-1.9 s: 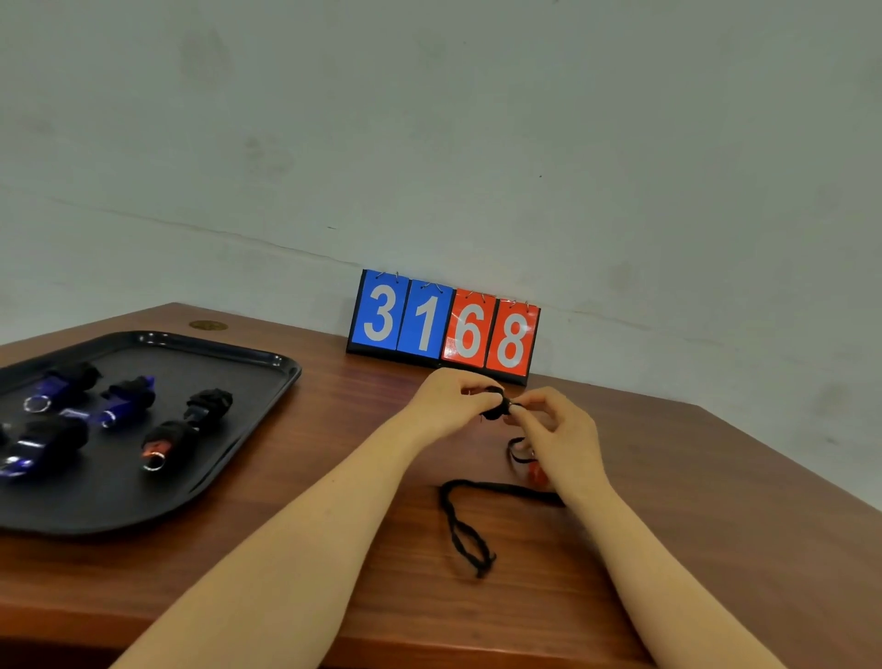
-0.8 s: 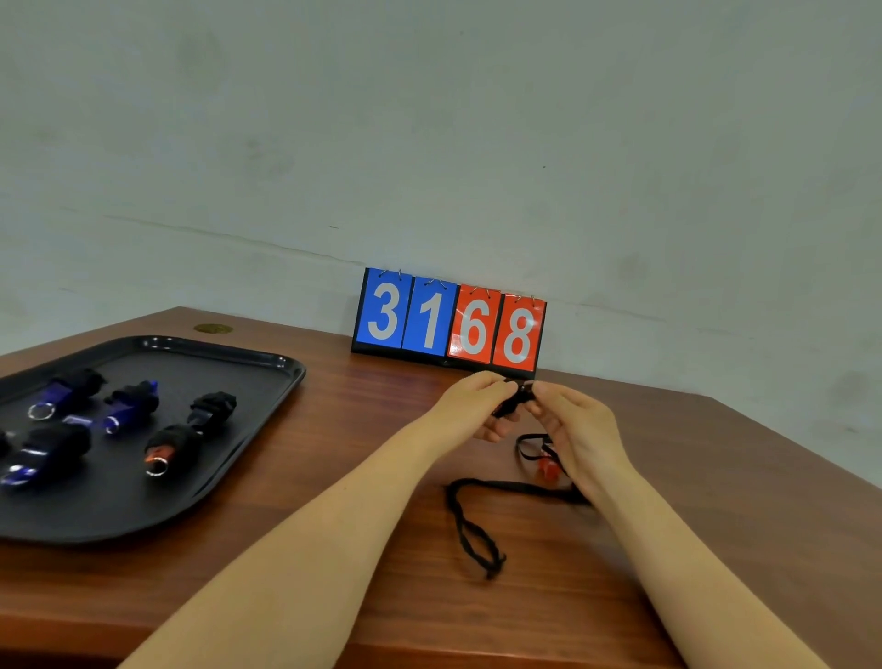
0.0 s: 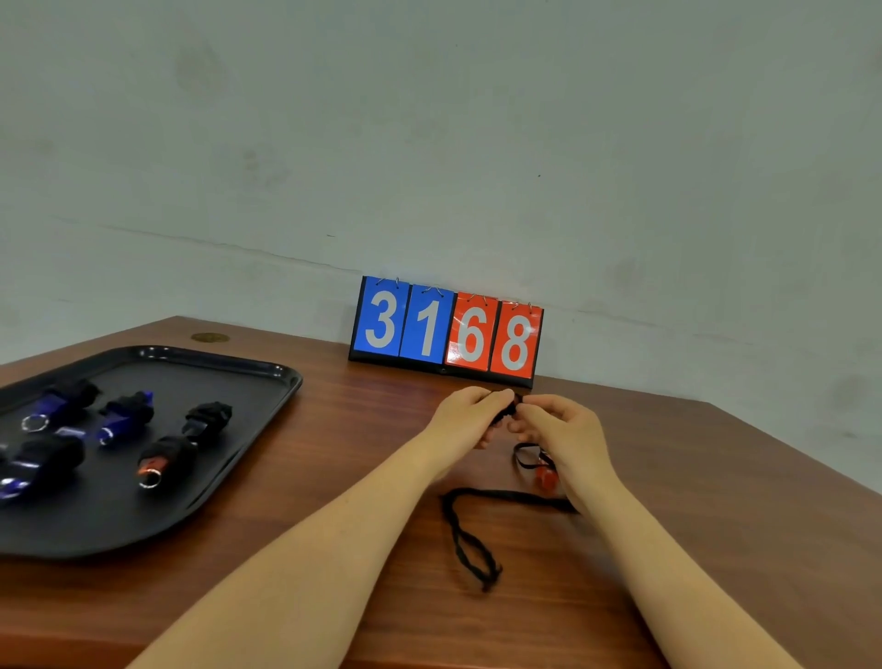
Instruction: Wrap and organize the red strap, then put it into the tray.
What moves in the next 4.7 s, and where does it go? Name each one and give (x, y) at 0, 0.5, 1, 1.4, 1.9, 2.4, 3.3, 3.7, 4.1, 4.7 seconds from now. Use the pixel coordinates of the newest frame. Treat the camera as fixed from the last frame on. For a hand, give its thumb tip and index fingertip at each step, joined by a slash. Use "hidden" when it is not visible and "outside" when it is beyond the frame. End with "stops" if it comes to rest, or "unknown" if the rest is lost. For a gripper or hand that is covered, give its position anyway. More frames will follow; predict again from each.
red whistle with black lanyard: (507, 408) (520, 407) (522, 405) (514, 404) (506, 398) (500, 406) (502, 398) (506, 394) (537, 413) (346, 385)
left hand: (509, 388)/(514, 407) (519, 391)/(517, 403) (520, 388)/(523, 403) (513, 384)/(519, 409) (505, 376)/(520, 402) (501, 385)/(516, 405) (498, 375)/(522, 387) (494, 364)/(526, 378) (461, 382)/(467, 381) (138, 303)/(167, 303)
right hand: (520, 404)/(516, 397) (528, 405)/(522, 401) (529, 402)/(525, 404) (524, 402)/(522, 400) (528, 389)/(519, 388) (521, 397)/(511, 396) (518, 400)/(512, 379) (506, 400)/(515, 374) (538, 403)/(544, 383) (340, 371)/(344, 350)

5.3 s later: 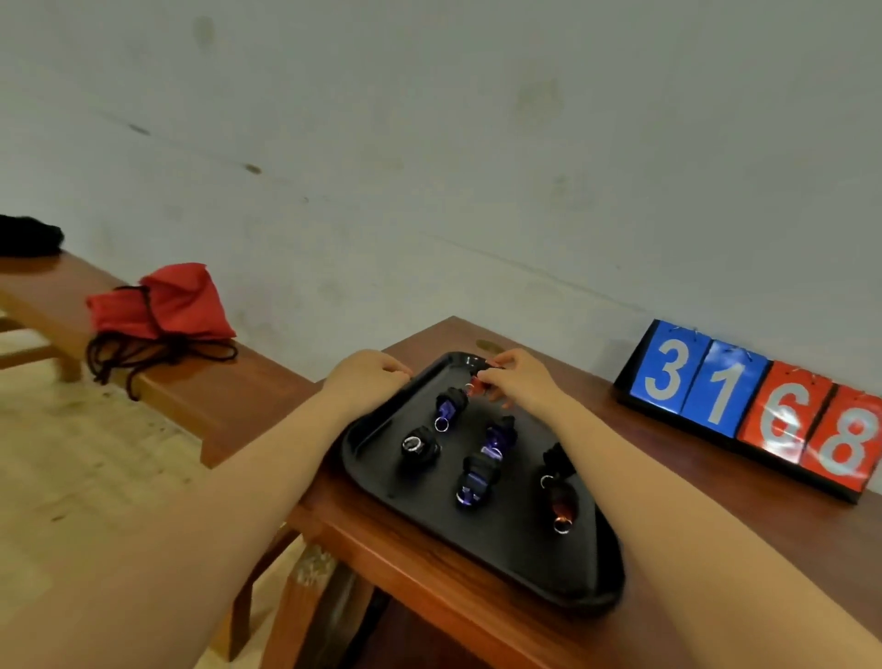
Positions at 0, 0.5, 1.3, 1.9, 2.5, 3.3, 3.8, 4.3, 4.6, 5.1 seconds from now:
left hand: (406, 377)/(419, 387) (404, 376)/(410, 391) outside outside outside outside outside outside/(874, 489) (877, 574)/(852, 552) outside
right hand: (478, 374)/(489, 363) (493, 356)/(493, 362) outside outside outside outside outside outside outside outside

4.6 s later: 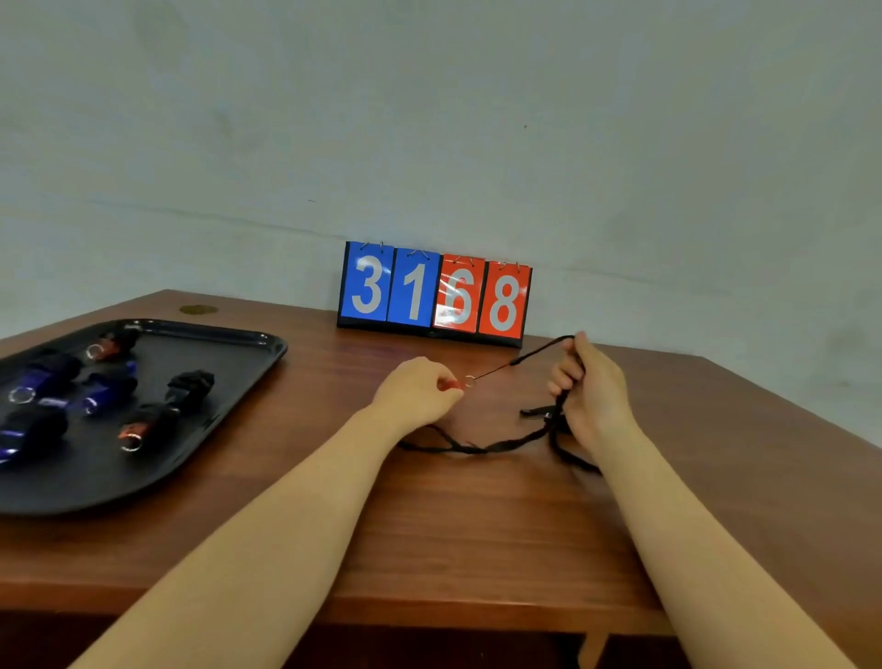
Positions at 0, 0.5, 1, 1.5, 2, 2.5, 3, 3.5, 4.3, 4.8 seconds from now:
red whistle with black lanyard: (453, 386) (457, 321) (436, 361) (516, 386) (480, 347) (455, 372) (522, 371) (479, 355) (520, 377) (498, 343)
left hand: (463, 386)/(460, 378) (445, 311)/(453, 307) (435, 342)/(437, 341) (508, 370)/(525, 366) (471, 339)/(473, 336) (468, 363)/(470, 358) (505, 362)/(521, 352) (469, 350)/(469, 336) (507, 369)/(518, 357) (483, 345)/(488, 333)
right hand: (580, 335)/(562, 347) (548, 358)/(532, 373) (495, 358)/(485, 379) (555, 341)/(536, 354) (481, 386)/(469, 409) (500, 363)/(484, 379) (523, 353)/(509, 368) (482, 383)/(469, 402) (529, 349)/(512, 360) (495, 369)/(476, 377)

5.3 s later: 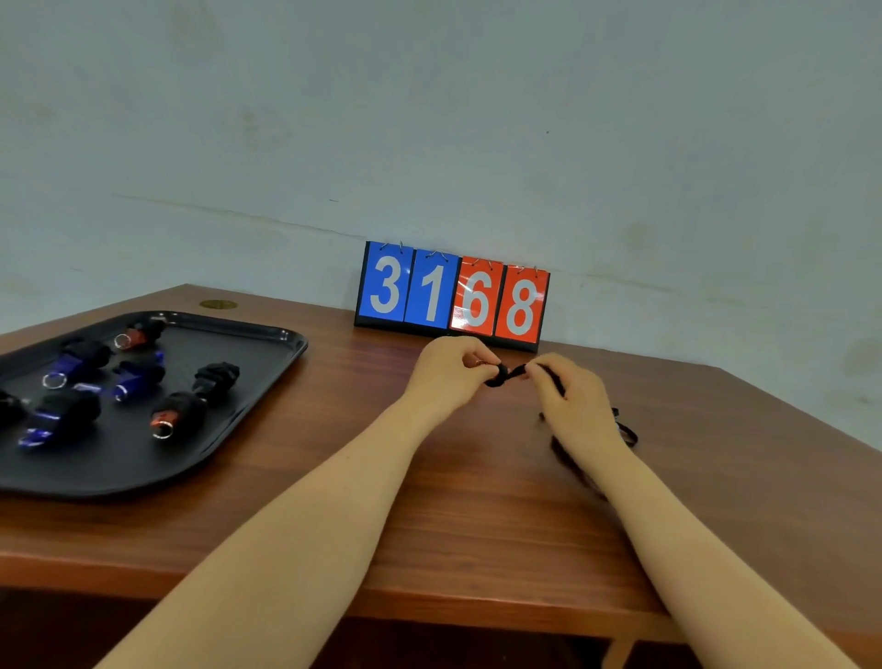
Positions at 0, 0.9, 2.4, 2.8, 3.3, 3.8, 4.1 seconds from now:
red whistle with black lanyard: (496, 374) (522, 337) (497, 352) (532, 370) (545, 365) (525, 355) (509, 358)
left hand: (497, 366)/(502, 359) (511, 331)/(523, 324) (485, 348)/(484, 338) (515, 372)/(522, 361) (541, 356)/(545, 348) (532, 348)/(529, 346) (507, 343)/(519, 352)
right hand: (528, 366)/(516, 366) (554, 353)/(531, 362) (517, 374)/(505, 364) (546, 354)/(538, 347) (550, 355)/(532, 358) (540, 348)/(524, 367) (518, 369)/(513, 363)

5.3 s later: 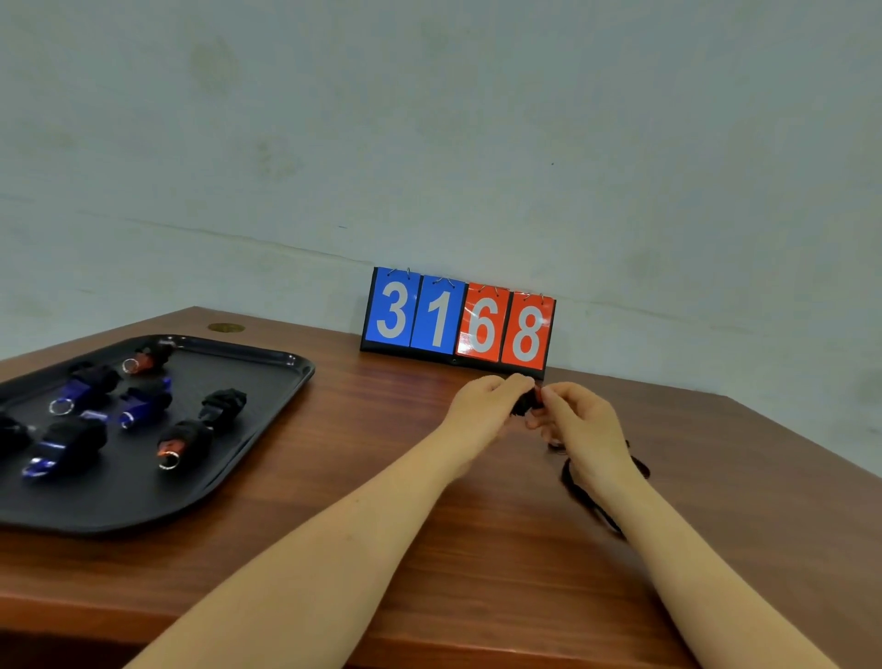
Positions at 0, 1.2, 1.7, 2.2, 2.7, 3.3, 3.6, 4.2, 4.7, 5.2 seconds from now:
red whistle with black lanyard: (526, 400) (531, 390) (513, 386) (519, 381) (500, 383) (527, 393) (538, 392) (522, 389) (539, 380) (523, 365)
left hand: (529, 375)/(526, 397) (544, 372)/(541, 401) (510, 364)/(527, 383) (522, 356)/(534, 373) (506, 363)/(518, 384) (524, 376)/(532, 394) (537, 371)/(537, 390) (532, 362)/(537, 397) (536, 371)/(545, 375) (511, 355)/(536, 368)
right hand: (543, 390)/(528, 395) (545, 386)/(548, 394) (535, 386)/(534, 384) (554, 371)/(537, 367) (533, 392)/(526, 388) (554, 379)/(541, 369) (556, 377)/(536, 388) (540, 391)/(532, 381) (544, 391)/(538, 381) (558, 371)/(542, 360)

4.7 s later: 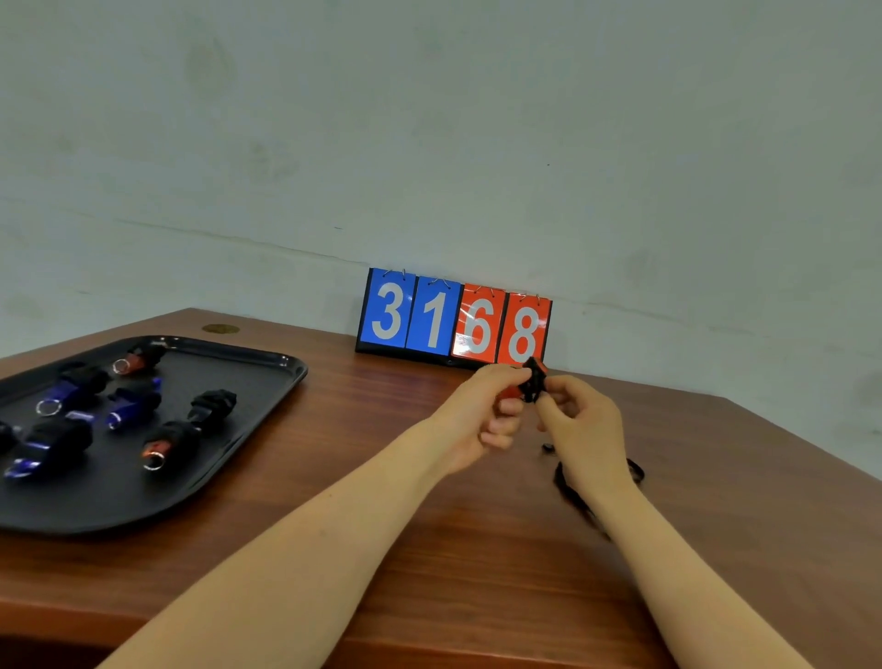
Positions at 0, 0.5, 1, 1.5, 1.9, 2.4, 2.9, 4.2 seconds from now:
red whistle with black lanyard: (531, 381) (515, 365) (511, 375) (514, 379) (515, 385) (526, 387) (512, 386) (518, 396)
left hand: (527, 372)/(537, 375) (502, 356)/(528, 369) (497, 363)/(505, 369) (504, 368)/(505, 377) (501, 355)/(515, 371) (522, 364)/(529, 379) (526, 371)/(521, 381) (522, 378)/(527, 392)
right hand: (536, 392)/(530, 381) (550, 371)/(534, 360) (520, 396)/(519, 409) (534, 380)/(535, 375) (528, 387)/(525, 379) (539, 376)/(523, 372) (534, 383)/(522, 381) (537, 389)/(524, 390)

